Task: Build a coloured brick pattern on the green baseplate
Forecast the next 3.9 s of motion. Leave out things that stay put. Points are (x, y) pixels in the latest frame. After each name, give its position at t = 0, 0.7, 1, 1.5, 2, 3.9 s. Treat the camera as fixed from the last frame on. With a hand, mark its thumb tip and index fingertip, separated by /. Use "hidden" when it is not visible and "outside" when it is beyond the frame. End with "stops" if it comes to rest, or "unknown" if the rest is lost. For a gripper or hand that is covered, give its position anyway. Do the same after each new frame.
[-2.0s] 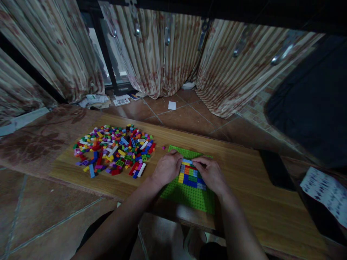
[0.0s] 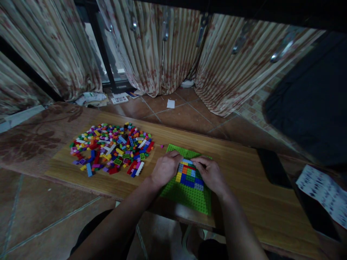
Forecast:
long light blue brick: (187, 162) (187, 162) (187, 163) (187, 162) (186, 163) (134, 151)
left hand: (179, 163)/(180, 165) (179, 163)/(180, 166) (179, 161)/(180, 166) (180, 160)/(180, 165) (180, 161)/(181, 165) (148, 164)/(151, 164)
right hand: (194, 161)/(189, 163) (193, 162)/(189, 165) (193, 163)/(189, 165) (193, 162)/(189, 166) (192, 163)/(189, 167) (200, 154)/(202, 150)

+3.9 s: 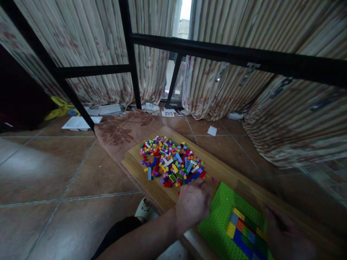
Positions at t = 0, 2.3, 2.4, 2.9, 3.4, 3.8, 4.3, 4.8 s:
small red brick: hidden (186, 137) (183, 136) (187, 140) (272, 205) (283, 229) (274, 224) (259, 215)
tiny white brick: hidden hidden hidden (187, 143) (268, 207) (283, 235) (272, 228) (266, 224)
left hand: (207, 194)/(209, 195) (185, 203)/(189, 203) (178, 199)/(182, 198) (229, 227)/(228, 224) unknown
right hand: (269, 212)/(267, 207) (186, 135)/(185, 136) (184, 135)/(183, 135) (188, 139)/(187, 139) (283, 210)/(277, 206) (293, 236)/(282, 224) (286, 233)/(280, 224) (267, 224)/(265, 217)

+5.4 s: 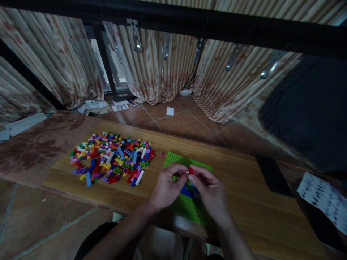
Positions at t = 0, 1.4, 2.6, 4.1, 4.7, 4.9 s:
small red brick: (191, 170) (183, 176) (184, 171) (178, 171) (173, 173) (172, 174)
tiny white brick: (187, 172) (171, 172) hidden hidden hidden hidden
left hand: (188, 176)/(189, 175) (172, 165)/(174, 170) (176, 170)/(178, 175) (168, 166)/(171, 168) (171, 169)/(174, 171) (173, 173)/(174, 174)
right hand: (190, 177)/(190, 168) (182, 178)/(181, 172) (191, 173)/(189, 169) (179, 175)/(177, 168) (184, 169)/(180, 166) (189, 167)/(184, 165)

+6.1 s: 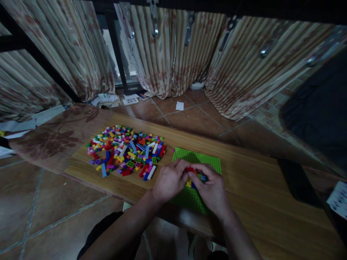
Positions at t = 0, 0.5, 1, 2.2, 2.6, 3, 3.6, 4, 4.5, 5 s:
small red brick: (190, 170) (220, 163) (211, 168) (213, 169) stops
left hand: (186, 173)/(189, 170) (184, 169)/(188, 165) (181, 172)/(184, 172) (182, 173)/(184, 174) (181, 173)/(184, 173) (181, 173)/(184, 173) (181, 173)/(184, 173) (182, 173)/(184, 174) (182, 174)/(183, 175) (182, 173)/(183, 177)
right hand: (191, 173)/(189, 168) (221, 167)/(218, 162) (215, 170)/(210, 166) (217, 171)/(213, 167) (216, 171)/(212, 169) (217, 171)/(213, 167) (217, 175)/(215, 168) (216, 176)/(214, 169) stops

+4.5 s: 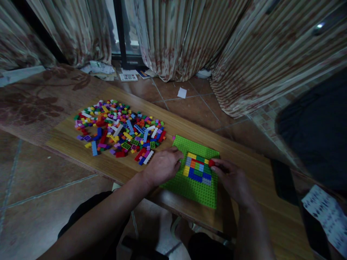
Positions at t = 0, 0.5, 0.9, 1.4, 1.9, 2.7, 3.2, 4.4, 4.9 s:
long white brick: hidden hidden hidden hidden hidden hidden hidden (170, 151) (205, 153)
left hand: (180, 162)/(181, 163) (180, 162)/(180, 166) (180, 161)/(180, 166) (179, 161)/(180, 166) (180, 161)/(180, 163) (148, 142)/(152, 145) (137, 148)/(142, 145) (156, 159)/(160, 150) (197, 151)/(200, 153)
right hand: (212, 166)/(211, 162) (211, 166)/(209, 162) (211, 167)/(208, 162) (215, 164)/(211, 158) (229, 158)/(223, 156) (165, 140)/(163, 138) (135, 129)/(134, 128) (170, 150)/(170, 149) (208, 156)/(204, 152)

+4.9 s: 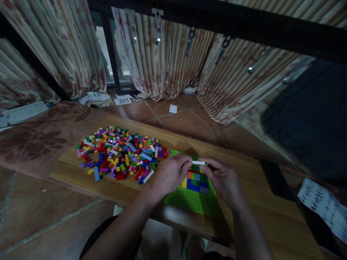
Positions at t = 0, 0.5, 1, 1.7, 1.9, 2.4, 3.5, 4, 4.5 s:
long white brick: (198, 163) (193, 164) (191, 166) stops
left hand: (191, 162)/(194, 164) (191, 162)/(192, 166) (187, 163)/(187, 169) (183, 164)/(187, 167) (184, 163)/(187, 167) (187, 163)/(187, 167) (186, 163)/(184, 169) stops
right hand: (201, 165)/(198, 162) (198, 165)/(193, 165) (196, 166)/(192, 168) (195, 166)/(191, 168) (195, 166)/(191, 168) (195, 166)/(191, 167) (197, 165)/(194, 169) stops

